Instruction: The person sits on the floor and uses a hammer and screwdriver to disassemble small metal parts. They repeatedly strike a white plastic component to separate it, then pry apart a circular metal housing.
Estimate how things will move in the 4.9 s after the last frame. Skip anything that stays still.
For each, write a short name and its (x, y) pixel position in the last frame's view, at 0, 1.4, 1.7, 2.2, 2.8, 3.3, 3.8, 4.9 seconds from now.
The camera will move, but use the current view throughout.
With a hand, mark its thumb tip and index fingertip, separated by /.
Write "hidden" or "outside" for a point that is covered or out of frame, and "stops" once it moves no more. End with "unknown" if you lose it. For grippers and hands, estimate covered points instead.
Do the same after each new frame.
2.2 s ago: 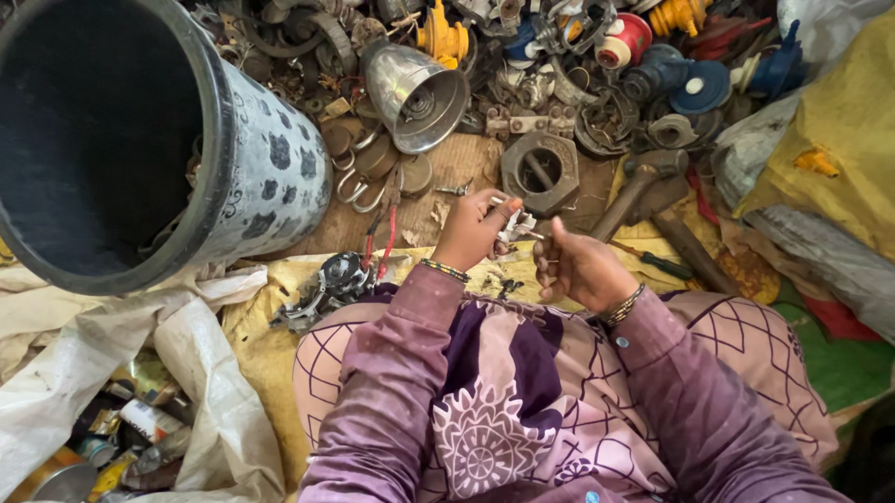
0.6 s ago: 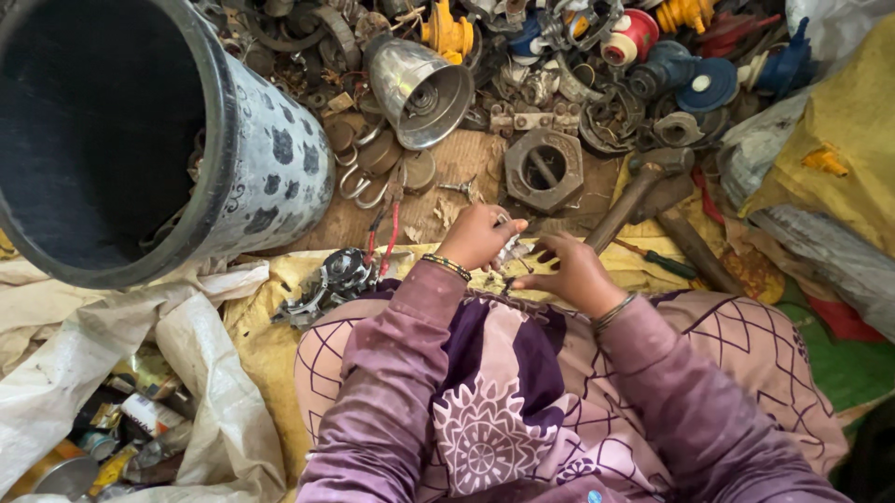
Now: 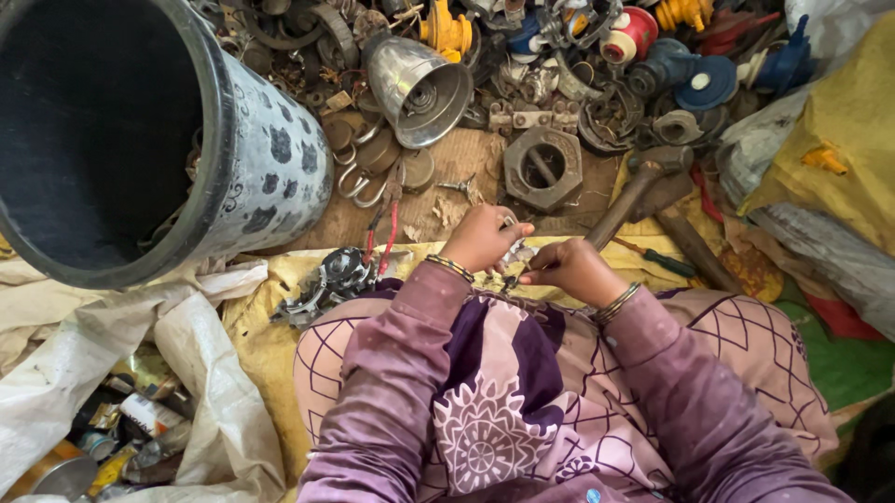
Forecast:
white plastic component with metal rod: (515, 251) (519, 245) (519, 254) (516, 249) (520, 255) (535, 239) (543, 237) (538, 250)
left hand: (531, 228)/(521, 235) (534, 224)/(519, 230) (535, 236)/(523, 237) (531, 231)/(522, 235) (531, 225)/(521, 233) (524, 232)/(546, 191) (535, 223)/(534, 207) (535, 233)/(553, 207)
right hand: (523, 283)/(529, 276) (523, 266)/(538, 257) (523, 283)/(530, 278) (531, 272)/(523, 275) (527, 280)/(530, 270) (550, 258)/(532, 275) (555, 242)/(532, 243) (551, 253)/(525, 261)

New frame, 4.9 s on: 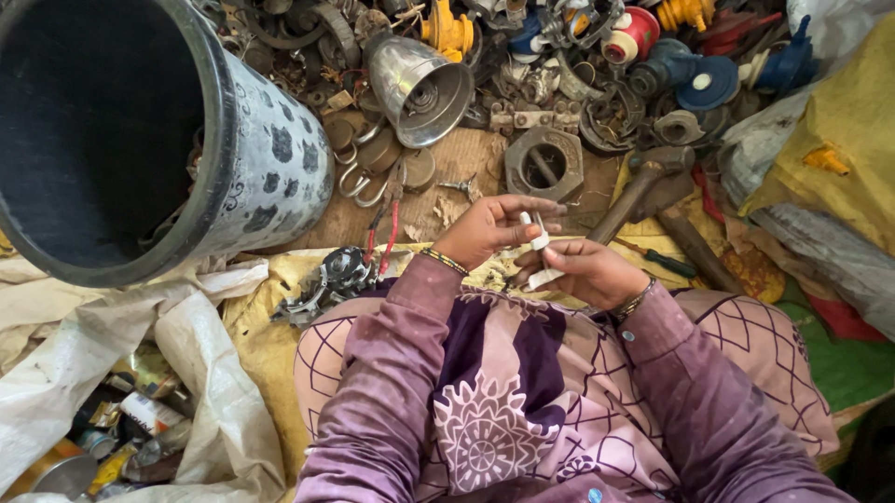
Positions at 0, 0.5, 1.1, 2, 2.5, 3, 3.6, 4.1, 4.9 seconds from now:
white plastic component with metal rod: (538, 250) (537, 243) (515, 209) (533, 212) (510, 233) (498, 240) (510, 243) (519, 221) (539, 214)
hammer with wooden handle: (631, 196) (631, 196) (631, 196) (631, 196) (631, 196) (631, 196) (631, 196) (631, 196) (610, 193)
left hand: (535, 233)/(554, 207) (540, 236)/(545, 192) (498, 179)/(489, 191) (525, 191)/(510, 186) (506, 182)/(524, 204) (479, 181)/(503, 211) (499, 175)/(519, 216) (512, 177)/(522, 185) (510, 166)/(518, 186)
right hand: (551, 253)/(525, 261) (542, 255)/(536, 263) (574, 211)/(567, 203) (555, 225)/(542, 227) (521, 246)/(518, 276) (512, 256)/(513, 286) (531, 266)/(516, 288) (532, 251)/(520, 260) (555, 209)/(558, 200)

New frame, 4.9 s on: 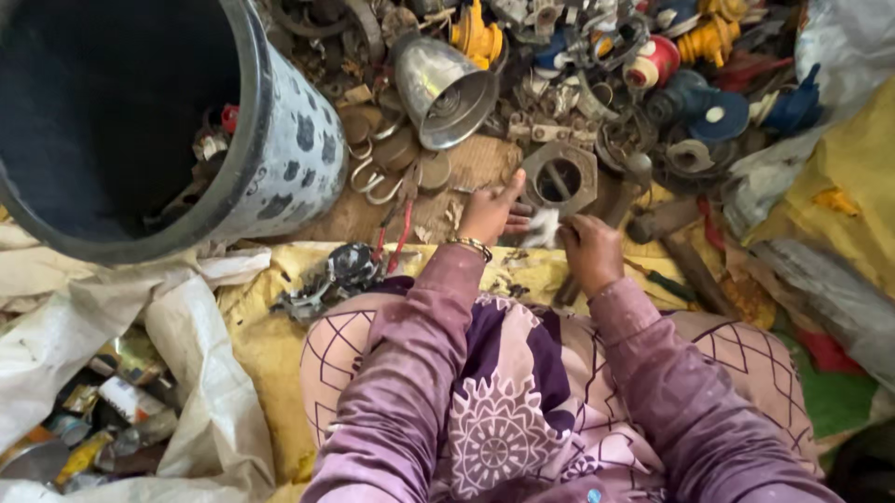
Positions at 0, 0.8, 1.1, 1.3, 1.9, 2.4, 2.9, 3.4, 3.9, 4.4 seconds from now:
white plastic component with metal rod: (541, 226) (510, 241) (518, 231) (531, 206) (542, 202) (538, 194) stops
hammer with wooden handle: (613, 212) (603, 217) (603, 217) (603, 217) (593, 226) (617, 216) (605, 206) (585, 206) (567, 211) (555, 207)
left hand: (517, 177)/(522, 197) (494, 224)/(488, 219) (520, 220)/(522, 234) (537, 211)/(539, 223) (530, 214)/(529, 200) (528, 214)/(516, 207) (530, 214)/(512, 219) (500, 207)/(499, 194) (507, 205)/(505, 207) (489, 206)/(489, 199)
right hand: (559, 223)/(562, 215) (502, 268)/(502, 254) (524, 247)/(517, 235) (531, 254)/(522, 241) (561, 240)/(597, 231) (604, 214)/(616, 230) (593, 224)/(589, 232) (573, 223)/(578, 237) (558, 231)/(569, 257) (550, 222)/(568, 242)

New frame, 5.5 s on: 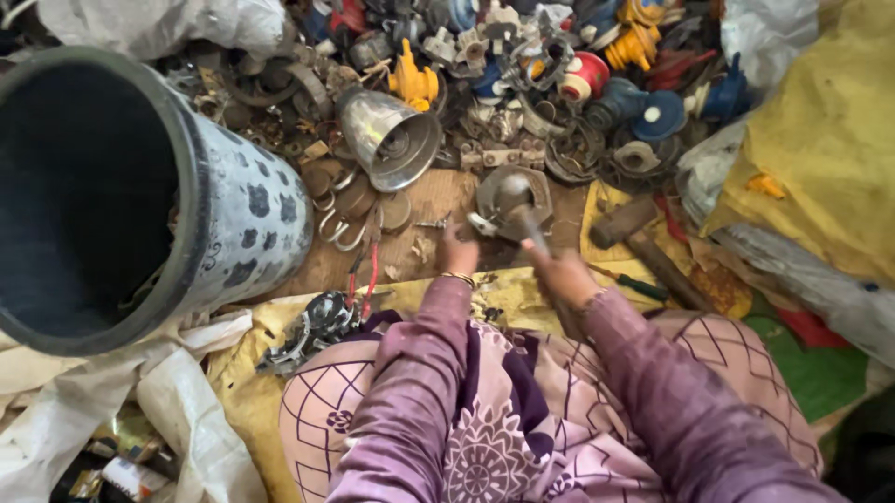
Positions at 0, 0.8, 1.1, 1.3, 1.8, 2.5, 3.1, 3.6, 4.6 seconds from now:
white plastic component with metal rod: (481, 224) (492, 234) (499, 238) (495, 237) hidden hidden (483, 225) (475, 231) (460, 241)
hammer with wooden handle: (533, 232) (581, 256) (568, 264) (568, 264) (564, 274) stops
left hand: (472, 226)/(464, 218) (510, 238)/(486, 222) (514, 244)/(493, 221) (512, 238)/(492, 228) (497, 230)/(492, 213) (507, 241)/(498, 225) (427, 214)/(422, 206) (498, 211)/(495, 207) (492, 261)/(471, 257)
right hand: (526, 245)/(539, 279) (559, 245)/(563, 266) (547, 271)/(570, 299) (557, 255)/(583, 261) (552, 232)/(555, 246) (554, 229)/(552, 240) (559, 223)/(558, 235) stops

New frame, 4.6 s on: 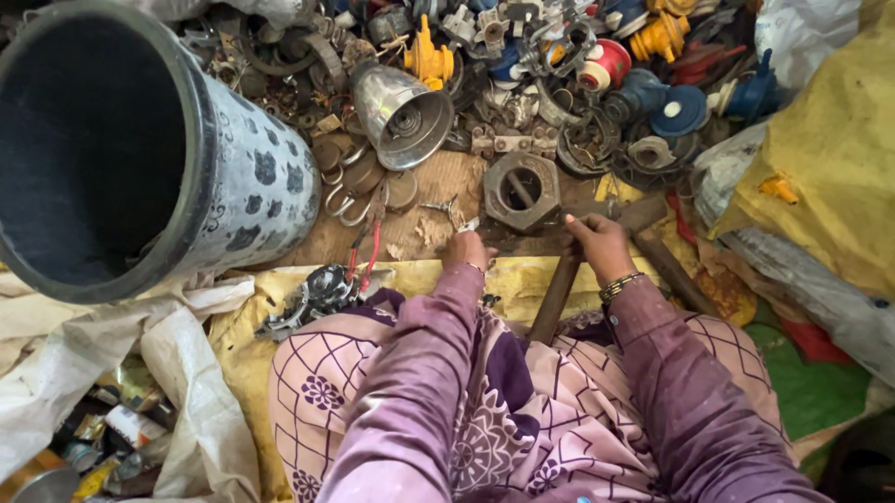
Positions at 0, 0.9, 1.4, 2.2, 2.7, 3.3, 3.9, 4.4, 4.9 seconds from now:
white plastic component with metal rod: (468, 226) (549, 237) (560, 228) (547, 231) (553, 232) (554, 228) (553, 228) (499, 193) (505, 190)
left hand: (498, 249)/(478, 243) (536, 253)/(537, 220) (548, 242)/(544, 209) (531, 211)/(530, 231) (528, 214)/(533, 215) (526, 222)/(529, 209) (522, 240)/(526, 229) (486, 209)/(484, 209) (491, 202)/(488, 201)
right hand: (569, 217)/(567, 229) (561, 223)/(560, 219) (568, 219)/(570, 211) (559, 225)/(556, 217) (559, 226)/(560, 216) (555, 228)/(555, 234) (564, 216)/(553, 212) (570, 221)/(573, 220) (575, 222)/(581, 224)

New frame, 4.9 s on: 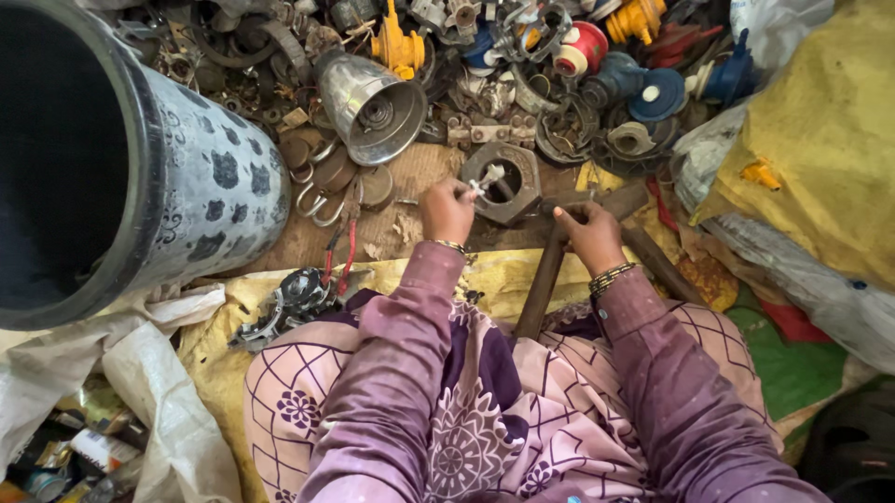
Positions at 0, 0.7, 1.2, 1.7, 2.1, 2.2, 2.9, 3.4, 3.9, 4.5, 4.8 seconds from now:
white plastic component with metal rod: (484, 182) (476, 197) (473, 206) (470, 205) (467, 197) (467, 207) (466, 205) (470, 202) (470, 202) (470, 202) (488, 187)
hammer with wooden handle: (552, 256) (553, 252) (564, 234) (588, 193) (532, 217) (523, 217) (525, 206) (519, 208) (732, 117) (505, 226) (604, 209)
left hand: (471, 193)/(467, 193) (471, 209)/(468, 211) (482, 222)/(477, 221) (488, 204)/(494, 220) (478, 199)/(480, 218) (482, 207)/(486, 228) (480, 221)/(474, 225) (450, 187)/(443, 199) (444, 178)/(440, 186) (443, 176)/(440, 184) (509, 204)/(500, 180)
right hand: (556, 211)/(562, 212) (552, 225)/(581, 227) (566, 210)/(556, 220) (569, 223)/(591, 193) (527, 242)/(543, 219) (518, 239)/(536, 217) (523, 226)/(538, 227) (518, 220)/(535, 248) (679, 162)/(639, 160) (514, 236)/(533, 261) (581, 243)/(601, 239)

